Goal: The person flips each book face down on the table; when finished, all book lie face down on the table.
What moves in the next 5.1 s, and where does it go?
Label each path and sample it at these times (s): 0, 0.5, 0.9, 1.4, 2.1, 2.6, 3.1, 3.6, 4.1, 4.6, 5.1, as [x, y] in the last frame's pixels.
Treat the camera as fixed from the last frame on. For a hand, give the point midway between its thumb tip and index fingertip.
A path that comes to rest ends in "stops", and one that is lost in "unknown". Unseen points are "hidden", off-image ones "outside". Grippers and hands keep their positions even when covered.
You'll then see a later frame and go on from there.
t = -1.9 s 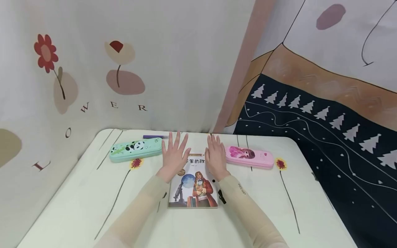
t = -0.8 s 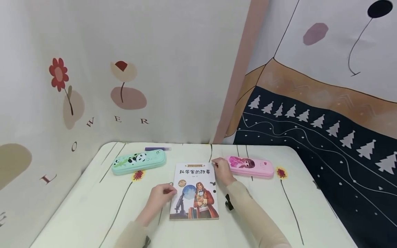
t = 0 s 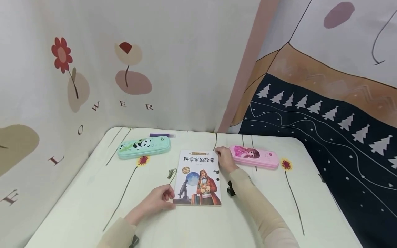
illustrated paperback book: [198, 177] [198, 176] [198, 176] [198, 177] [197, 176] [197, 175] [198, 175] [197, 176] [191, 183] [192, 183] [191, 166]
left hand: [169, 202] [168, 202] [168, 201] [167, 200] [168, 199] [167, 196] [170, 193] [161, 181] [153, 168] [154, 171] [150, 150]
right hand: [211, 152] [210, 151] [210, 152] [210, 151] [211, 150] [212, 150] [212, 149] [215, 154] [210, 167] [212, 164] [217, 179]

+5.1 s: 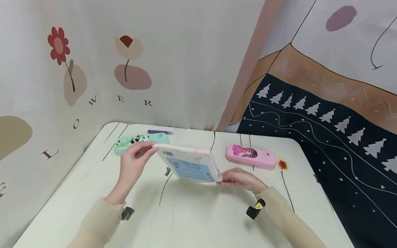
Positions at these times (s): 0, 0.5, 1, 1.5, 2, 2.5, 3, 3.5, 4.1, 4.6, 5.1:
illustrated paperback book: [190, 164] [195, 164] [196, 175] [195, 175] stops
left hand: [149, 147] [160, 137] [165, 147] [163, 153] [163, 154] [163, 154] [163, 154] [165, 154] [170, 152] stops
right hand: [215, 178] [216, 189] [216, 190] [216, 191] [216, 193] [216, 194] [216, 193] [214, 198] [211, 204] stops

